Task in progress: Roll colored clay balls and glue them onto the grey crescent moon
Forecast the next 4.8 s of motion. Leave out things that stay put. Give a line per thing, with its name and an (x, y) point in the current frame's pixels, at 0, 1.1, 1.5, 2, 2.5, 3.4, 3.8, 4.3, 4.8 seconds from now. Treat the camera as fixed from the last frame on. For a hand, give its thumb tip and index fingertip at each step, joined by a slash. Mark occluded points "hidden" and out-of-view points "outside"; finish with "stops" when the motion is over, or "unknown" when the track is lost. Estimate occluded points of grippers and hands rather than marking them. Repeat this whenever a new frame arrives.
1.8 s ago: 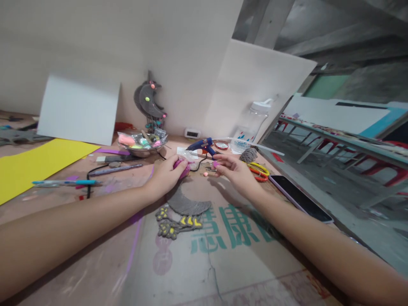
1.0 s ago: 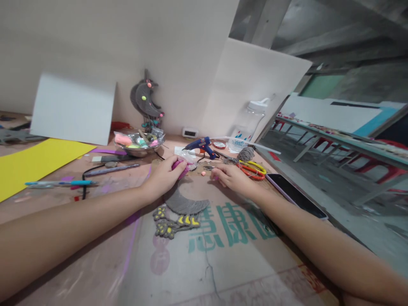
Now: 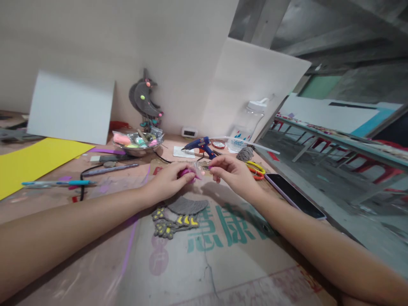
small plastic bag of magenta clay: (189, 173) (189, 177) (190, 182) (188, 183) (187, 180) (188, 185) stops
small magenta clay ball: (211, 165) hidden hidden hidden (203, 178) (212, 168) (215, 165) hidden hidden
left hand: (194, 174)/(196, 177) (193, 178)/(198, 173) (199, 182)/(201, 182) (199, 182)/(200, 185) (199, 183)/(201, 174) (197, 182)/(199, 184) (196, 175)/(199, 179) (197, 175)/(197, 180) (197, 183)/(197, 185)
right hand: (210, 170)/(210, 167) (203, 176)/(203, 175) (202, 181)/(200, 179) (201, 185)/(195, 179) (201, 180)/(202, 177) (202, 186)/(197, 184) (213, 168)/(212, 165) (215, 166)/(213, 172) (204, 186)/(193, 177)

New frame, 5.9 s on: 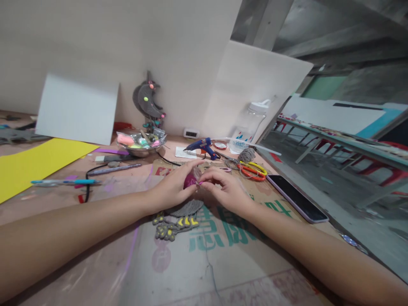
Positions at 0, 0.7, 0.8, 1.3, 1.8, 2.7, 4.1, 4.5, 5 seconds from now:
small plastic bag of magenta clay: (192, 179) (191, 179) (190, 180) (192, 182) (191, 181) (194, 189) (198, 196) (195, 195) (192, 193)
left hand: (195, 185)/(204, 162) (195, 183)/(205, 164) (195, 181)/(205, 163) (188, 179)/(205, 174) (192, 176)/(201, 168) (197, 179)/(202, 175) (202, 190)/(203, 190) (201, 192)/(201, 195) (198, 184)/(200, 182)
right hand: (203, 181)/(200, 183) (205, 181)/(199, 182) (206, 180)/(199, 181) (205, 181)/(200, 182) (207, 177)/(202, 178) (210, 178)/(202, 179) (209, 188)/(202, 195) (209, 187)/(206, 188) (200, 193)/(194, 189)

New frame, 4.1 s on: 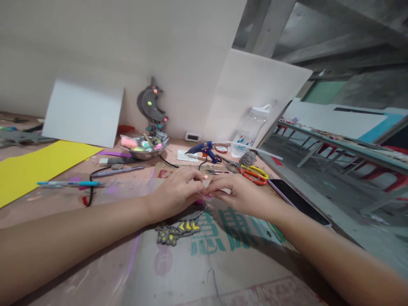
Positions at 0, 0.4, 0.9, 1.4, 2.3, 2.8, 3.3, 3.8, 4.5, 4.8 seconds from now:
small plastic bag of magenta clay: (200, 200) (197, 198) (194, 196) (196, 181) (194, 191) (193, 184) (193, 185) (195, 187) (193, 181) (190, 179)
small magenta clay ball: (208, 196) hidden hidden hidden hidden hidden hidden hidden (218, 184) (218, 184)
left hand: (204, 193)/(205, 194) (203, 196)/(203, 199) (200, 187)/(202, 186) (199, 187)/(201, 182) (198, 195)/(206, 184) (203, 196)/(202, 178) (202, 195)/(199, 183) (203, 195)/(203, 189) (204, 185)/(203, 184) (200, 181)/(198, 184)
right hand: (211, 192)/(204, 198) (211, 190)/(207, 192) (202, 197)/(196, 193) (208, 181)/(206, 177) (197, 200)/(191, 196) (196, 195)/(191, 189) (200, 192)/(192, 183) (198, 192)/(191, 188) (208, 182)/(212, 185) (205, 181)/(208, 177)

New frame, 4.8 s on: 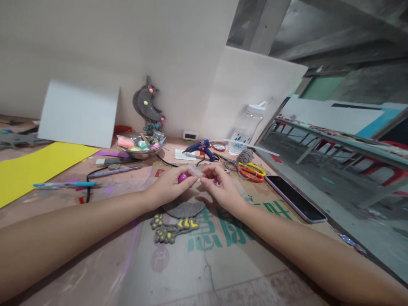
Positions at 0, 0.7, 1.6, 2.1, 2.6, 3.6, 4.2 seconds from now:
small plastic bag of magenta clay: (187, 177) (193, 190) (196, 199) (196, 201) (199, 197) (201, 192) (199, 188)
right hand: (202, 178)/(204, 175) (205, 175)/(206, 178) (200, 181)/(201, 182) (200, 185)/(202, 186) (203, 180)/(203, 181) (207, 176)/(209, 179) (206, 175)/(207, 177)

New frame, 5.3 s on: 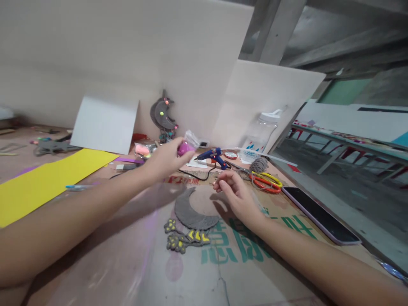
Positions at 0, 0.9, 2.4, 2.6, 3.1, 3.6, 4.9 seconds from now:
small plastic bag of magenta clay: (187, 145) (155, 151) stops
small magenta clay ball: hidden (229, 190) (223, 183) (222, 185) (228, 186) stops
left hand: (193, 154)/(187, 146) (198, 193)/(201, 193) stops
right hand: (221, 181)/(219, 180) (227, 191)/(227, 191) (221, 185)/(221, 186) (224, 183)/(220, 186) (221, 185)/(219, 186) (221, 185)/(217, 185) (221, 184)/(221, 186)

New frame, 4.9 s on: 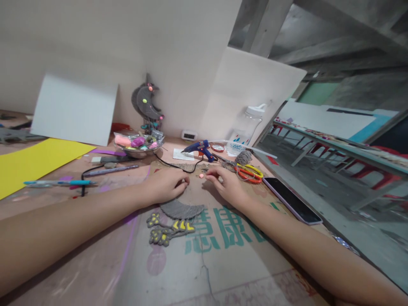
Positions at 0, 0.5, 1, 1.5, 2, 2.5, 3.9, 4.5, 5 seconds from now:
small magenta clay ball: (215, 176) (214, 177) (213, 174) (212, 172) (211, 176) (202, 182) (195, 191) hidden hidden
small plastic bag of bright pink clay: hidden hidden hidden hidden hidden hidden (156, 128) (196, 177) (187, 186)
left hand: (184, 184)/(187, 185) (183, 184)/(187, 186) (184, 184)/(187, 186) (184, 185)/(187, 186) (184, 184)/(187, 185) (184, 183)/(185, 184) (154, 124)/(156, 123) (192, 177)/(198, 164) (159, 167)/(165, 153)

